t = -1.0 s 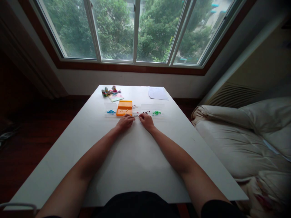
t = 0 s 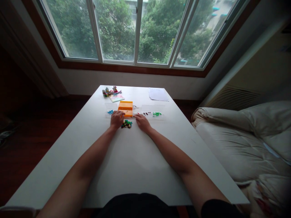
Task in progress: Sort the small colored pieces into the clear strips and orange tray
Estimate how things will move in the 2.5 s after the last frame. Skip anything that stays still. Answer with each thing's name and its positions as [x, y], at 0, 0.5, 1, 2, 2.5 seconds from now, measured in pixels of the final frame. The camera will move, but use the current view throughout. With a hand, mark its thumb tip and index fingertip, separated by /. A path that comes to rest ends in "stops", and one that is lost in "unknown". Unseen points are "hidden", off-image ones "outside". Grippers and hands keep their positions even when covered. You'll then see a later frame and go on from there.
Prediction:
small green piece: [141, 117] [155, 112] hidden hidden hidden
left hand: [123, 115]/[126, 114] [129, 120]/[132, 120] [130, 121]/[132, 121] [133, 125]/[137, 124] [132, 124]/[134, 124]
right hand: [137, 119]/[132, 116] [158, 111]/[155, 109] [155, 112]/[153, 111] [148, 114]/[145, 114] [148, 115]/[145, 114]

